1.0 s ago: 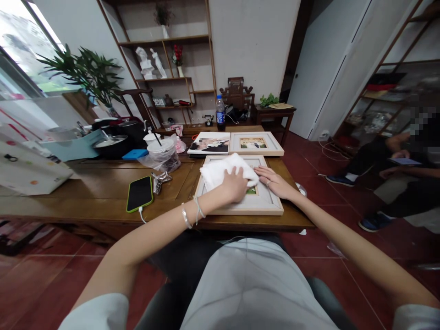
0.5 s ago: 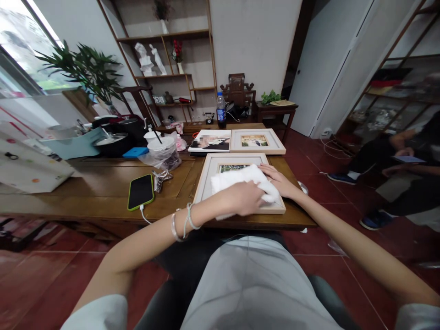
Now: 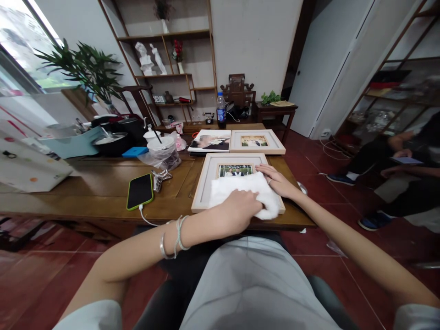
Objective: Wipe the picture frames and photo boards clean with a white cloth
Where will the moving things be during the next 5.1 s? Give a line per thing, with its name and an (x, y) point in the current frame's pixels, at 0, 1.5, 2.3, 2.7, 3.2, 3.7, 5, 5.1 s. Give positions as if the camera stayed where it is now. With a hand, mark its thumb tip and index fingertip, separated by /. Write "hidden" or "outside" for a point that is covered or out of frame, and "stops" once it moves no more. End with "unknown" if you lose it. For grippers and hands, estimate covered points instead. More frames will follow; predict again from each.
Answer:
white cloth: (245, 193) (239, 175) (191, 185) (206, 156) (207, 177) (215, 179) (225, 172) (225, 161)
left hand: (249, 213)/(253, 213) (241, 190)/(249, 191) (206, 200)/(211, 203) (208, 166)/(217, 162) (217, 187)/(221, 188) (225, 194)/(231, 188) (237, 186)/(244, 181) (233, 175)/(242, 170)

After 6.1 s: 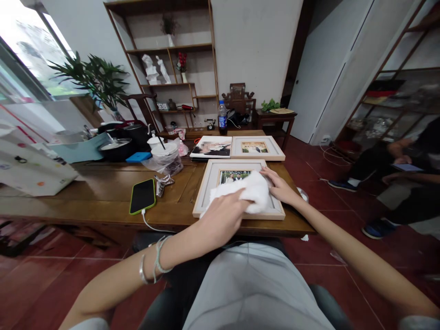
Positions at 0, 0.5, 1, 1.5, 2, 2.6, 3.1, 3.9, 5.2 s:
white cloth: (240, 194) (190, 183) (189, 193) stops
light wooden frame with garden wedding photo: (238, 185) (243, 186) (253, 188) (255, 189) (270, 166) (256, 132) (255, 136) (254, 137) (255, 142)
left hand: (237, 209)/(251, 209) (189, 198)/(203, 190) (203, 224)/(203, 224) (227, 206)/(221, 201) (235, 184)/(228, 170) (234, 146)/(232, 148) (234, 149)/(231, 151) (236, 148)/(232, 151) (193, 137)/(189, 143)
right hand: (262, 185)/(257, 174) (270, 185)/(265, 169) (286, 191)/(286, 177) (295, 202)/(295, 203) (317, 190)/(316, 189) (279, 142)/(282, 144) (277, 146)/(280, 149) (279, 149)/(282, 153) (259, 170)/(253, 162)

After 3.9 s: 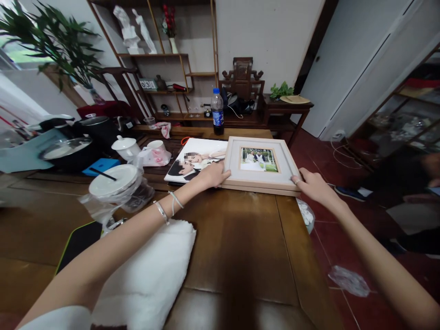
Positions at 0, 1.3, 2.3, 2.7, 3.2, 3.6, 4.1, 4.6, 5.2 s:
white cloth: (148, 273) (148, 273) (148, 273) (148, 273) (148, 273) (144, 267) (155, 252) (152, 254) (175, 229)
light wooden frame with garden wedding photo: (258, 160) (258, 170) stops
white wedding portrait photo board: (197, 159) (198, 155) (215, 259) (267, 296) (267, 264) (257, 253) (244, 250) (241, 257) (240, 259)
left hand: (230, 171)/(225, 171) (171, 146)/(167, 153) (156, 189)/(151, 196) (202, 236)/(205, 222) outside/(135, 329) (148, 309)/(155, 301) (164, 272)/(181, 254) (164, 268)/(179, 255) (186, 242)/(199, 232)
right hand: (293, 177)/(295, 179) (261, 217)/(253, 204) (299, 237)/(271, 219) (326, 307)/(316, 269) (305, 285)/(306, 266) (290, 268)/(292, 249) (278, 266)/(281, 241) (272, 275)/(266, 257) (272, 278)/(268, 258)

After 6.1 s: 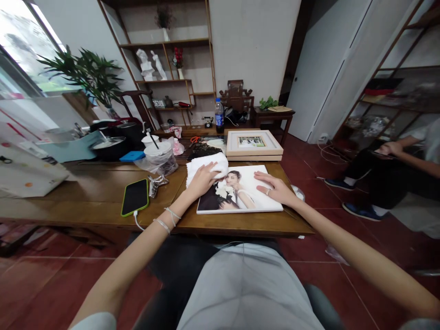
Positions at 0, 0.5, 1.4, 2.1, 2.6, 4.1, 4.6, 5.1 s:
white cloth: (207, 170) (207, 170) (210, 176) (226, 214) (213, 169) (232, 208) (235, 170) (238, 203)
left hand: (216, 177)/(220, 172) (216, 177)/(221, 175) (225, 187)/(228, 180) (233, 238)/(246, 239) (224, 180)/(228, 178) (244, 231)/(250, 229) (250, 177)/(252, 175) (248, 222)/(258, 221)

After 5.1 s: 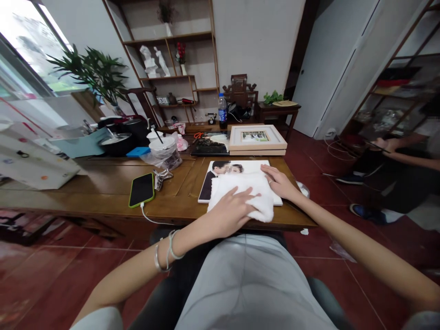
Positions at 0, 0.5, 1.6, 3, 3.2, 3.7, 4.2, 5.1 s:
white cloth: (240, 196) (231, 165) (216, 183) (219, 173) (213, 167) (213, 166) (233, 197) (246, 196)
left hand: (250, 215)/(261, 214) (245, 165)/(247, 168) (226, 197)/(232, 198) (232, 185)/(237, 181) (228, 174)/(231, 170) (229, 175)/(232, 170) (241, 221)/(250, 218) (258, 220)/(264, 216)

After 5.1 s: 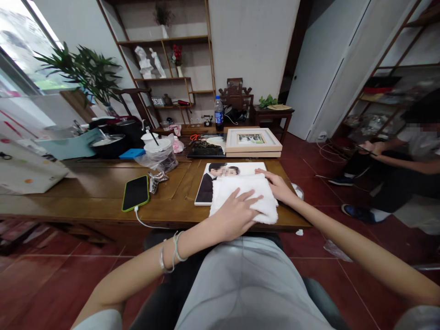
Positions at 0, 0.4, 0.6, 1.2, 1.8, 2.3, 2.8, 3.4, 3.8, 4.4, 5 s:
white cloth: (243, 197) (229, 171) (237, 178) (225, 176) (213, 170) (217, 180) (211, 165) (225, 203) (212, 163) (230, 198) (233, 165)
left hand: (255, 221)/(260, 217) (247, 182)/(249, 175) (253, 193)/(258, 187) (233, 190)/(240, 189) (223, 181)/(229, 180) (223, 198)/(229, 197) (216, 176)/(225, 175) (227, 223)/(240, 222) (222, 172)/(228, 168) (236, 219)/(248, 217) (244, 175)/(251, 170)

